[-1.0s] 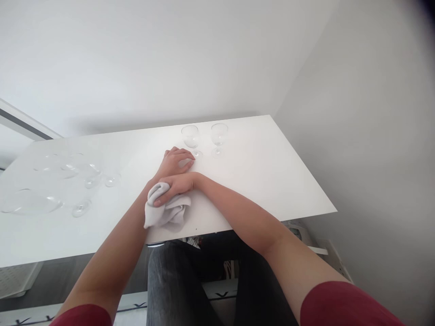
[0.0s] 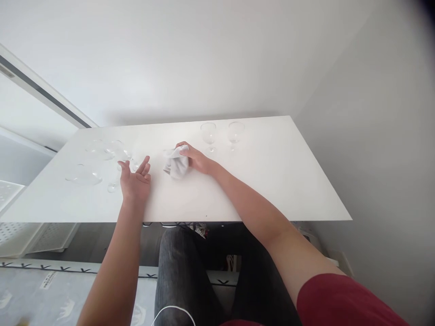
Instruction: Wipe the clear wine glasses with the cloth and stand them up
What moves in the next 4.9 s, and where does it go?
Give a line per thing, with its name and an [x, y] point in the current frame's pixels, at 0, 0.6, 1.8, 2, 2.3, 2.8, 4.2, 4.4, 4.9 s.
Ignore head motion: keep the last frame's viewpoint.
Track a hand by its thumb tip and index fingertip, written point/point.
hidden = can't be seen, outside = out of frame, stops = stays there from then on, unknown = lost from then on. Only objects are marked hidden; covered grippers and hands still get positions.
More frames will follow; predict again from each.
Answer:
light grey cloth: [176, 163] [182, 154] [183, 149] [184, 147] [184, 155] [188, 158] [186, 163] [186, 161] [191, 137]
clear wine glass: [124, 156] [167, 133] [162, 133] [165, 136] [171, 139] [173, 139] [170, 143] [171, 142] [178, 142]
left hand: [119, 158]/[128, 158] [151, 132]/[164, 132] [153, 130]/[160, 125] [164, 133]/[170, 130] [171, 139]/[177, 133] [169, 139]/[172, 131] [167, 139]/[169, 132] [170, 140]/[172, 132] [179, 143]/[179, 135]
right hand: [179, 152]/[178, 149] [178, 151]/[182, 148] [186, 143]/[186, 142] [179, 151]/[180, 137] [183, 157]/[181, 128] [186, 158]/[183, 132] [183, 158]/[182, 132] [181, 155]/[187, 128] [184, 146]/[178, 141]

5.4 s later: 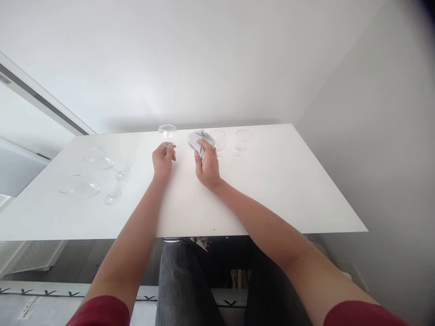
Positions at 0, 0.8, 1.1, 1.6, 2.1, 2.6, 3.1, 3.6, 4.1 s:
light grey cloth: [200, 141] [186, 166] [187, 162] [179, 169] [181, 176] [170, 183] [186, 167] [189, 158] [178, 177]
clear wine glass: [167, 137] [186, 150] [186, 151] [185, 154] [176, 155] [167, 157] [158, 153] [163, 158] [151, 146]
left hand: [174, 146]/[176, 151] [174, 158]/[176, 168] unknown
right hand: [193, 154]/[194, 143] [189, 159]/[192, 140] [187, 162]/[189, 149] [175, 168]/[181, 152] [175, 165]/[174, 170] [171, 172]/[174, 176] [188, 157]/[179, 161] [193, 149]/[184, 153] [175, 171]/[178, 182]

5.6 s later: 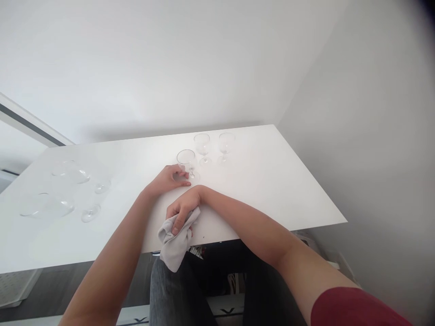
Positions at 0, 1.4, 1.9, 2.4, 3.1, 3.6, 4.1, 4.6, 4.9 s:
light grey cloth: [176, 243] [174, 244] [162, 219] [157, 196] [161, 186] [168, 184] [171, 174] [171, 168] [167, 171]
clear wine glass: [187, 163] [231, 162] stops
clear wine glass: [54, 208] [54, 208] [54, 208] [54, 208] [118, 170] [150, 172] [145, 158] [153, 154] [159, 160]
left hand: [190, 183]/[181, 179] [207, 187]/[221, 183] [179, 178]/[186, 184] [68, 222]/[36, 224] [139, 171]/[129, 168] [165, 178]/[160, 165] [154, 163]/[140, 153] [155, 162]/[154, 146] [157, 165]/[164, 152]
right hand: [174, 236]/[176, 237] [173, 238]/[174, 240] [165, 209]/[174, 208] [158, 189]/[149, 172] [157, 180]/[159, 174] [161, 170]/[170, 174] [170, 162]/[178, 167] [176, 156]/[178, 161] [164, 168]/[166, 156]

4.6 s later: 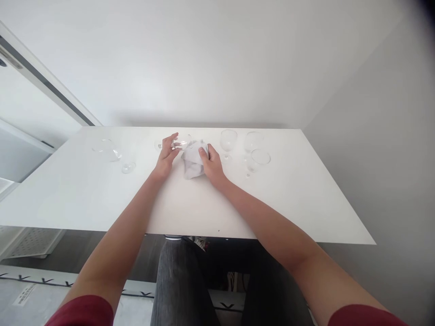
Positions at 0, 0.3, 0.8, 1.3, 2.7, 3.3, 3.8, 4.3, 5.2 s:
light grey cloth: [194, 159] [191, 161] [189, 161] [187, 168] [207, 145] [206, 144] [198, 151] [194, 156] [198, 161]
clear wine glass: [178, 143] [183, 150] [181, 155] [179, 157] [185, 147] [195, 145] [192, 146] [190, 156] [192, 156]
left hand: [179, 151]/[179, 135] [181, 154]/[189, 143] [187, 152]/[188, 145] [180, 148]/[185, 153] [186, 150]/[185, 141] [188, 155]/[189, 155] [188, 155]/[188, 160] [190, 170]/[185, 176] [195, 174]/[188, 177]
right hand: [201, 148]/[201, 153] [189, 158]/[191, 147] [191, 165]/[189, 142] [189, 173]/[185, 146] [201, 153]/[193, 144] [198, 153]/[200, 138] [200, 154]/[204, 134] [195, 167]/[192, 157] [205, 149]/[199, 156]

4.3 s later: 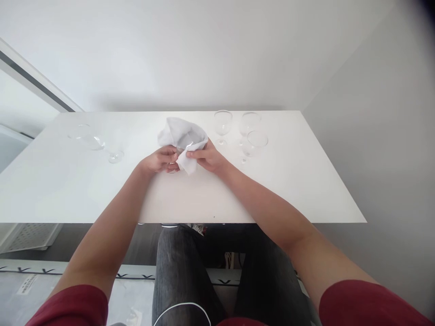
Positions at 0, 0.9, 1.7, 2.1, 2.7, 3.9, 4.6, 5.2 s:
light grey cloth: [184, 140] [189, 146] [177, 162] [174, 164] [185, 146] hidden [189, 199] [188, 198]
clear wine glass: [180, 140] [182, 141] [174, 137] [172, 140] [161, 131] [147, 123] [181, 138] [192, 141]
left hand: [181, 156]/[176, 163] [187, 160]/[180, 165] [167, 140]/[183, 128] [165, 142]/[181, 138] [148, 136]/[165, 122] [138, 134]/[143, 113] [184, 150]/[181, 120] [197, 159]/[195, 156]
right hand: [185, 152]/[182, 142] [195, 131]/[190, 140] [175, 145]/[173, 149] [169, 153]/[170, 153] [186, 137]/[184, 141] unknown

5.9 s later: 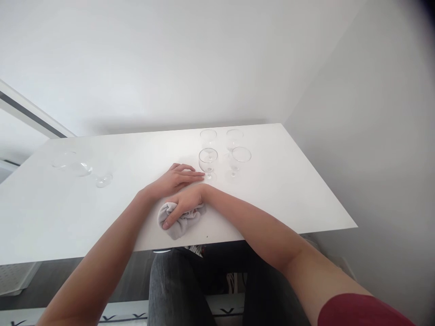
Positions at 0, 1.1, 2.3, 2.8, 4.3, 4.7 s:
light grey cloth: [178, 220] [174, 213] [170, 212] [166, 218] outside outside
clear wine glass: [79, 168] [79, 168] [138, 187] [138, 186] [202, 279] outside
left hand: [193, 182]/[205, 180] [158, 158]/[163, 158] [139, 191]/[139, 181] [135, 191]/[139, 182] outside/[196, 270] unknown
right hand: [163, 231]/[167, 228] [167, 212]/[168, 216] [161, 205]/[162, 200] [173, 203]/[172, 194] outside/[224, 264] outside/[182, 305]

